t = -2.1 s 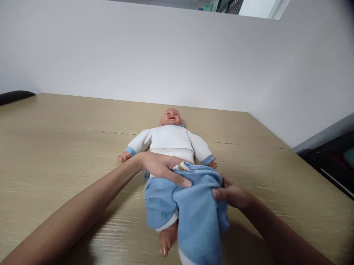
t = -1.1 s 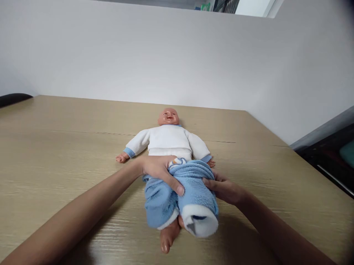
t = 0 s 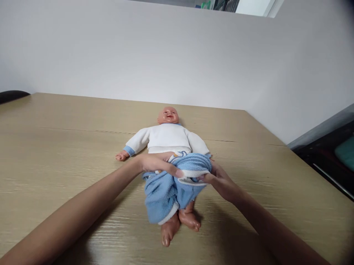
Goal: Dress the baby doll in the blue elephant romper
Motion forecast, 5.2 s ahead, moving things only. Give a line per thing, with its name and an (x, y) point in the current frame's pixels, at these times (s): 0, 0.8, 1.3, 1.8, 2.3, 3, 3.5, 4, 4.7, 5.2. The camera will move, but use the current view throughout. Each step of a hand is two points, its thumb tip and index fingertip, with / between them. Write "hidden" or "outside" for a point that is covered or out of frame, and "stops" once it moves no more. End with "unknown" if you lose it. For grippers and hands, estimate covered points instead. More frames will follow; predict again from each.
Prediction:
blue elephant romper: (177, 184) (180, 218) (177, 217) (180, 208) (178, 199) (171, 184) (167, 183) (169, 173) (164, 178) (168, 181)
left hand: (183, 179)/(187, 177) (181, 217)/(184, 195) (178, 220)/(185, 185) (181, 217)/(188, 184) (176, 216)/(179, 186) (156, 163)/(156, 162) (149, 160)/(152, 161) (149, 144)/(147, 149) (151, 142)/(151, 151) (149, 146)/(151, 152)
right hand: (194, 175)/(189, 168) (195, 239)/(196, 208) (199, 233)/(198, 212) (195, 219)/(196, 199) (201, 211)/(197, 195) (191, 167)/(189, 163) (187, 166)/(182, 163) (187, 149)/(189, 151) (182, 145)/(182, 149) (190, 144)/(183, 150)

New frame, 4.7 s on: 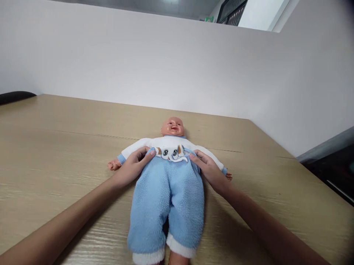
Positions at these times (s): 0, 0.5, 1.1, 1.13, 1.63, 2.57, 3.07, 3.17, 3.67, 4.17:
left hand: (156, 150)/(155, 159) (154, 155)/(155, 160) (147, 164)/(145, 166) (147, 164)/(145, 165) (149, 162)/(147, 160) (142, 173)/(145, 169) (145, 171)/(152, 165) (143, 168)/(152, 162) (145, 162)/(150, 156) (148, 153)/(145, 158)
right hand: (189, 155)/(187, 159) (197, 153)/(188, 159) (198, 159)/(192, 156) (197, 159)/(192, 156) (195, 160)/(190, 155) (197, 184)/(190, 170) (198, 173)/(190, 166) (199, 167)/(191, 165) (197, 165)/(190, 157) (201, 165)/(200, 164)

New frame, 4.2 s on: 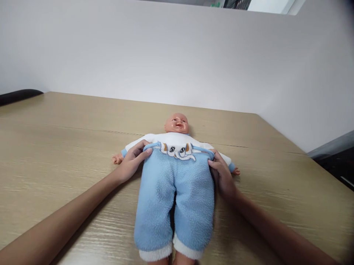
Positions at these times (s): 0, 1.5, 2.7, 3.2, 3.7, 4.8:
left hand: (153, 148)/(150, 153) (156, 149)/(155, 154) (158, 149)/(158, 150) (149, 145)/(149, 150) (150, 142)/(149, 146) (146, 145)/(148, 146)
right hand: (206, 160)/(205, 159) (201, 153)/(199, 156) (201, 157)/(195, 152) (204, 160)/(202, 157) (199, 144)/(199, 151) (139, 141)/(136, 141)

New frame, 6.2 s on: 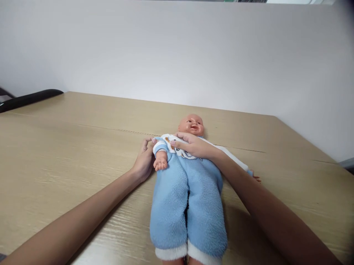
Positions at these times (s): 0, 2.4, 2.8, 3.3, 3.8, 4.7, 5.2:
blue elephant romper: (188, 191) (186, 182) (188, 184) stops
left hand: (159, 139)/(155, 142) (177, 132)/(174, 133) (177, 146)/(172, 146) (164, 154)/(161, 152) unknown
right hand: (169, 143)/(170, 145) (179, 132)/(180, 137) (183, 136)/(189, 143) (182, 139)/(189, 145) (183, 140)/(189, 146) (185, 139)/(188, 141) (229, 174)/(229, 158)

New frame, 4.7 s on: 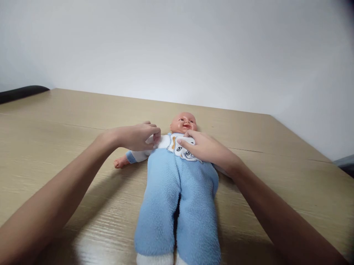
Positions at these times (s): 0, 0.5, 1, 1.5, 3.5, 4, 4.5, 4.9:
left hand: (152, 147)/(155, 144) (179, 140)/(183, 138) (211, 155)/(210, 150) (215, 156)/(219, 146) (203, 140)/(205, 135) (198, 138)/(202, 134) (199, 141)/(203, 138) (202, 142)/(202, 140)
right hand: (178, 139)/(182, 141) (225, 176)/(225, 159) (231, 172)/(238, 155) (225, 146)/(232, 136) unknown

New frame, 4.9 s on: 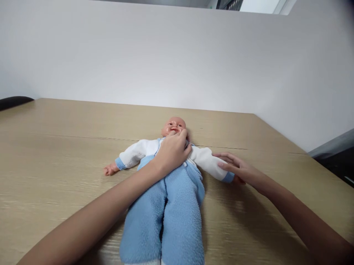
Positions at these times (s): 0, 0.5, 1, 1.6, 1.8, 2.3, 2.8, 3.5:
left hand: (189, 144)/(188, 142) (190, 143)/(187, 142) (205, 152)/(202, 150) (207, 164)/(201, 161) (205, 163)/(204, 157) (203, 156)/(207, 155) (206, 155)/(207, 152) (206, 168)/(209, 155)
right hand: (217, 163)/(213, 156) (224, 157)/(224, 155) (201, 176)/(199, 179) (196, 174)/(196, 172) (197, 175)/(197, 173) (211, 172)/(209, 161) (225, 174)/(225, 162) (220, 168)/(230, 148)

